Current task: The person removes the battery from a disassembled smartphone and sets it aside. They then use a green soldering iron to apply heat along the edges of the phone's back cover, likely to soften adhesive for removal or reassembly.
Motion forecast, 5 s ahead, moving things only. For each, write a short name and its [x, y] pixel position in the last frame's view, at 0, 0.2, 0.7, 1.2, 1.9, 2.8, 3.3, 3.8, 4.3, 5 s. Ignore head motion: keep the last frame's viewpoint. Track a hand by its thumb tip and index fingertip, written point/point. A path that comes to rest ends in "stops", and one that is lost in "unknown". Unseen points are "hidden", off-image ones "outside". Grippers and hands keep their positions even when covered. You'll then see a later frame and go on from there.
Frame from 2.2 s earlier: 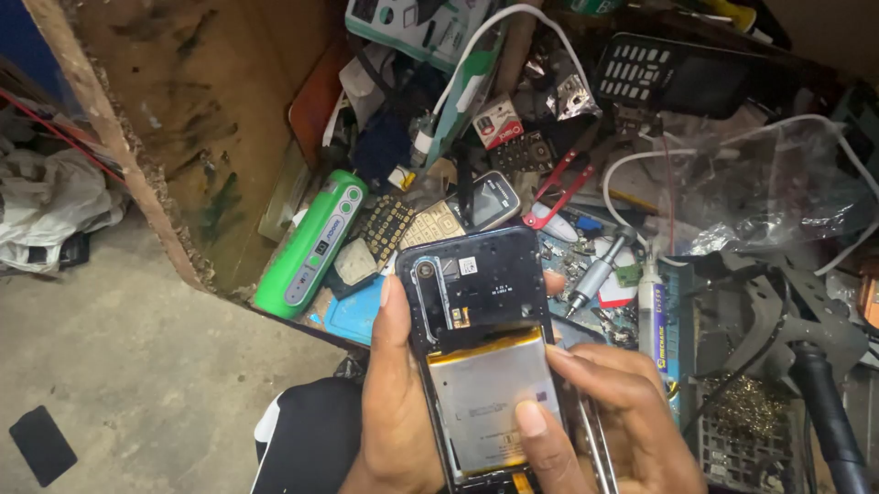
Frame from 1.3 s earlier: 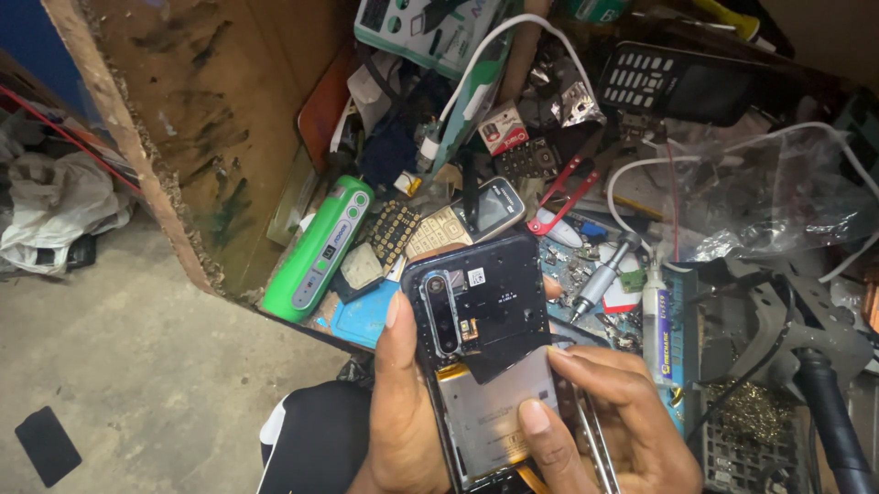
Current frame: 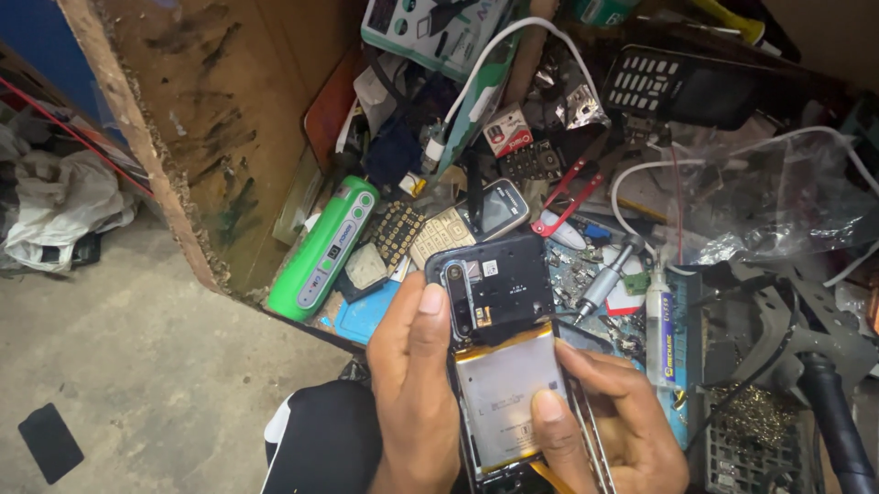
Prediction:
opened smartphone body: [505, 373] [518, 371] [525, 368] [525, 368] [521, 366] [518, 365] [520, 369] [527, 360] [510, 364] [487, 353]
silver phone battery with yellow edges: [514, 398] [524, 399] [531, 401] [527, 398] [525, 400] [519, 405] [521, 402] [520, 391] [516, 389] [571, 371]
metal tweezers: [591, 436] [600, 437] [607, 436] [605, 439] [605, 437] [604, 439] [602, 435] [612, 441] [602, 443] [651, 449]
left hand: [429, 291]/[476, 289] [431, 298]/[452, 303] [449, 302]/[460, 309] [440, 298]/[456, 312] [486, 329]/[467, 287] [485, 328]/[465, 285] [491, 343]/[464, 281] [531, 378]/[496, 249] [465, 297]/[459, 275] [424, 289]/[434, 267]
right hand: [545, 393]/[560, 361] [562, 388]/[574, 354] [563, 385]/[574, 352] [563, 392]/[582, 368] [564, 398]/[574, 362] [562, 410]/[573, 368] [563, 404]/[585, 365] [561, 398]/[589, 360] [532, 395]/[563, 348] [594, 386]/[638, 333]

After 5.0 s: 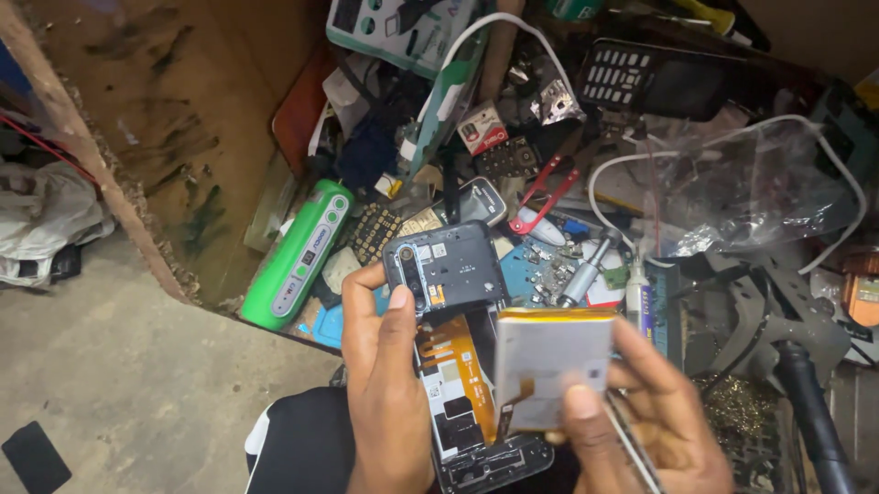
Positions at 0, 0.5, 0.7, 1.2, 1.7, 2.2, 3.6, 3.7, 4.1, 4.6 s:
opened smartphone body: [464, 357] [376, 318] [369, 318] [377, 321] [396, 326] [407, 339] [400, 322] [423, 328] [473, 358] [495, 354]
silver phone battery with yellow edges: [552, 370] [641, 322] [616, 324] [549, 330] [575, 290] [553, 253] [515, 255] stops
metal tweezers: [632, 447] [682, 443] [674, 444] [627, 442] [635, 425] [605, 368] [558, 458] [574, 459] [595, 458] [613, 464]
left hand: [398, 295]/[409, 272] [289, 266]/[311, 245] [284, 267]/[305, 244] [298, 277]/[318, 239] [328, 285]/[338, 232] [337, 288]/[349, 241] [349, 329]/[336, 222] [379, 319]/[355, 230] [437, 300]/[425, 265] [480, 315]/[455, 243]
right hand: [574, 386]/[618, 330] [634, 370]/[713, 320] [621, 367]/[707, 313] [575, 371]/[593, 322] [588, 346]/[602, 303] [576, 305]/[573, 267] [516, 396]/[516, 353] [534, 396]/[536, 339] [540, 396]/[553, 334] [539, 391]/[569, 325]

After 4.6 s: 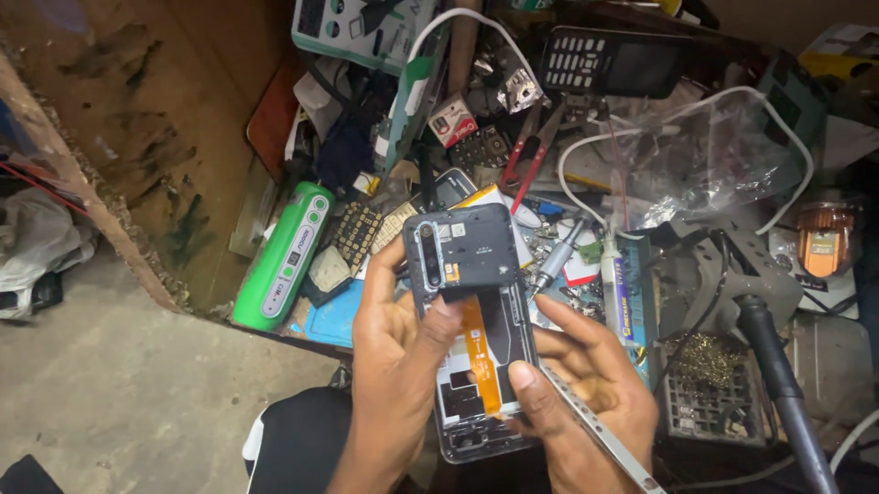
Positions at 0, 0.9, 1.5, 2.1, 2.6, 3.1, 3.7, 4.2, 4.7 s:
opened smartphone body: [474, 332] [469, 329] [443, 330] [428, 330] [423, 330] [411, 328] [443, 310] [512, 195] [528, 160]
metal tweezers: [593, 425] [627, 421] [631, 417] [559, 444] [546, 454] [592, 434] [604, 434] [658, 360] [644, 308]
left hand: [453, 294]/[426, 230] [441, 297]/[401, 233] [396, 279]/[367, 244] [397, 282]/[357, 245] [385, 285]/[352, 245] [352, 284]/[336, 245] [339, 278]/[375, 212] [366, 286]/[371, 257] [366, 286]/[367, 266]
right hand: [519, 364]/[545, 300] [599, 357]/[554, 312] [588, 355]/[567, 315] [474, 420]/[484, 376] [472, 409]/[482, 375] [540, 385]/[542, 352] [518, 389]/[533, 342] [558, 284]/[581, 238] [565, 238]/[590, 200]

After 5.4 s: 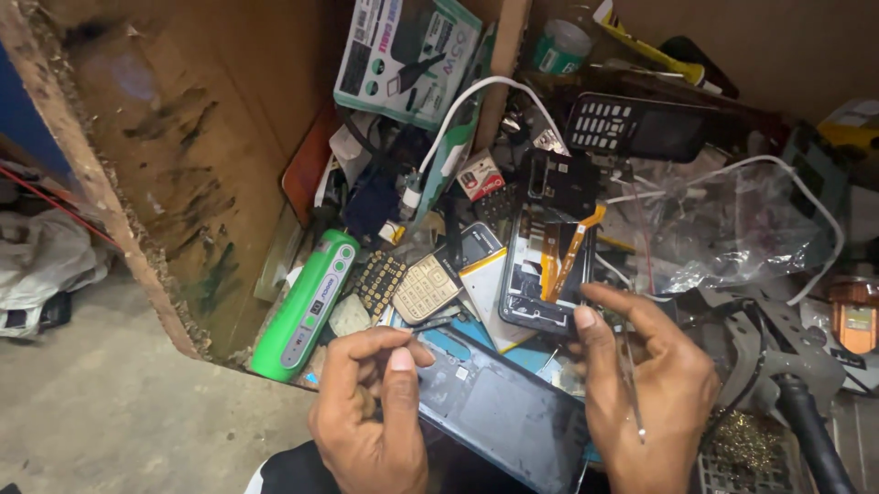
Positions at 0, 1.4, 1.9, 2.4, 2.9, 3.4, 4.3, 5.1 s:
metal tweezers: [629, 377] outside outside outside outside outside outside outside
dark phone back cover: [494, 408] [494, 408] [494, 408] [483, 416] [466, 440] [475, 444] [446, 458] [421, 457]
left hand: [400, 355]/[398, 337] [393, 456]/[434, 467] [450, 449]/[455, 445] [461, 452]/[441, 426] [426, 459]/[416, 424] [429, 461]/[432, 420] [366, 434]/[472, 395] [346, 411]/[464, 397]
right hand: [582, 311]/[592, 290] outside outside/[538, 493] outside outside/[587, 493] outside/[541, 453] outside/[476, 493] outside/[534, 489]

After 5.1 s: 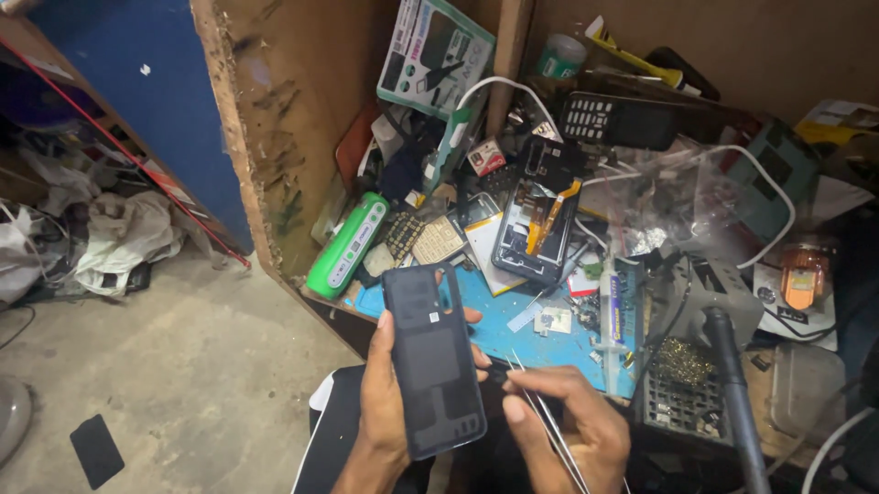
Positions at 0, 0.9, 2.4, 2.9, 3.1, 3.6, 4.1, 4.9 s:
metal tweezers: [547, 423] [558, 388] [543, 397] [553, 398] [562, 399] [558, 373] [543, 365] [543, 336]
dark phone back cover: [434, 360] [439, 315] [447, 312] [432, 315] [432, 316] [432, 314] [441, 314] [430, 317]
left hand: [379, 313]/[469, 313] [393, 271]/[472, 284] [392, 272]/[470, 282] [377, 279]/[442, 256] [378, 278]/[446, 256] [374, 279]/[443, 256] [381, 275]/[454, 259] [372, 286]/[436, 257]
right hand: [516, 404]/[521, 383] [522, 324]/[521, 320] [518, 322]/[511, 319] [518, 321]/[511, 318] [519, 321]/[511, 319] [523, 334]/[531, 321] [510, 344]/[518, 326] [539, 341]/[527, 313]

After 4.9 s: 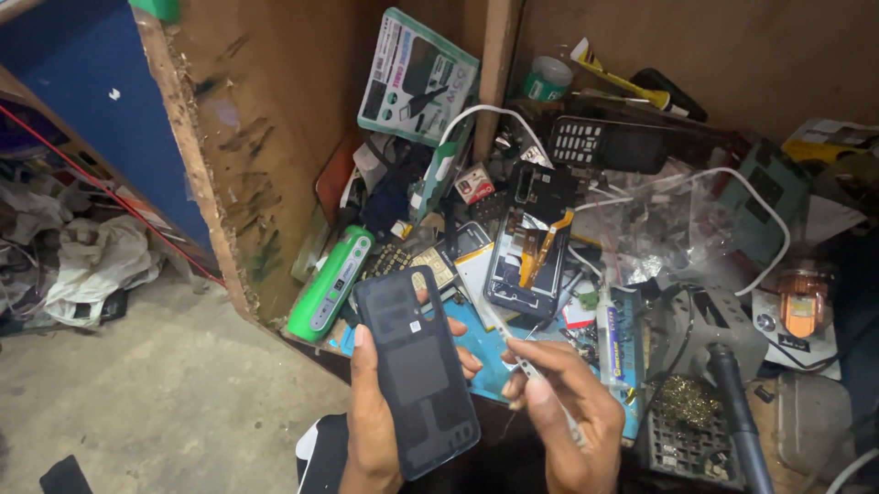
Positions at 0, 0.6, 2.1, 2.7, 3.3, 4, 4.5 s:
metal tweezers: [538, 380] [504, 361] [492, 354] stops
dark phone back cover: [418, 370] [405, 375] [382, 436] [385, 453] [375, 439] [379, 396] [389, 407]
green soldering-iron-like tool: [330, 284] [330, 284] [330, 284] [321, 292] [387, 375] [470, 435] [483, 445]
left hand: [356, 332]/[424, 297] [339, 339]/[409, 300] [313, 406]/[382, 360] [322, 404]/[387, 358] [325, 408]/[406, 374] [399, 391]/[388, 337] [408, 408]/[412, 347]
right hand: [534, 387]/[521, 356] [505, 372]/[512, 356] [336, 296]/[330, 265] [277, 293]/[306, 271] [380, 432]/[396, 313] [493, 491]/[474, 408] [526, 440]/[470, 402]

